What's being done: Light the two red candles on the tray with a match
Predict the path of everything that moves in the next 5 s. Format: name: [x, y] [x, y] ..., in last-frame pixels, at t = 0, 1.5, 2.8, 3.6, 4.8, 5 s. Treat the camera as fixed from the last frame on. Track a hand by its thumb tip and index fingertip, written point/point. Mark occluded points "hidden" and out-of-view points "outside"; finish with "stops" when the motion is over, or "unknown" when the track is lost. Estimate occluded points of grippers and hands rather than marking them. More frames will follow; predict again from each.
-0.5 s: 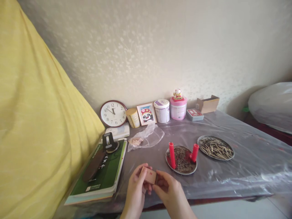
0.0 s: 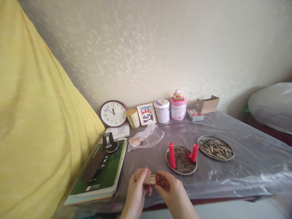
small brown matchbox: [148, 178] [150, 178] [155, 176] [153, 171] stops
wooden matchstick: hidden [156, 171] [163, 171] [171, 165] [163, 170] [163, 170]
left hand: [145, 168]/[147, 172] [148, 169]/[154, 171] [152, 178]/[159, 170] [148, 173]/[155, 168] [151, 173]/[158, 170] [151, 174]/[158, 169]
right hand: [157, 188]/[154, 174] [160, 174]/[159, 180] [162, 173]/[161, 178] [167, 167]/[169, 166] [166, 170]/[163, 170] [166, 170]/[163, 171]

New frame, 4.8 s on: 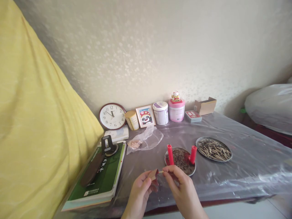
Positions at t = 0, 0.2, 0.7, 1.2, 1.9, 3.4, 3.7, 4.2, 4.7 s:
small brown matchbox: [153, 175] [153, 175] [153, 175] [131, 166] [132, 165] [134, 166] stops
wooden matchstick: [162, 172] [162, 173] [161, 177] [164, 167] [165, 168] [163, 169] [163, 169] [162, 165] [178, 148]
left hand: [150, 176]/[157, 172] [150, 177]/[157, 172] [150, 178]/[156, 173] [126, 167]/[133, 163] [128, 166]/[133, 163] [131, 166]/[135, 163] [131, 166]/[135, 163] [132, 166]/[136, 164] [134, 167]/[135, 169]
right hand: [165, 172]/[162, 173] [165, 173]/[162, 173] [164, 179]/[161, 180] [168, 167]/[166, 168] [169, 166]/[168, 174] [168, 167]/[166, 172] [168, 168]/[165, 172] [168, 164]/[165, 167] [186, 152]/[184, 151]

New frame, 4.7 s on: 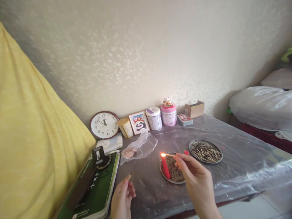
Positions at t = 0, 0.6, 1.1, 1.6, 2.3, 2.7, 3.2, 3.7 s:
wooden matchstick: [170, 155] [168, 152] [168, 152] [169, 153] [191, 150] [193, 152] stops
right hand: [177, 159]/[176, 157] [174, 155]/[173, 155] [173, 155]/[173, 155] [175, 156]/[174, 156] [199, 154]/[197, 153] [199, 155]/[197, 155] [199, 155]/[198, 155] [201, 154]/[200, 155]

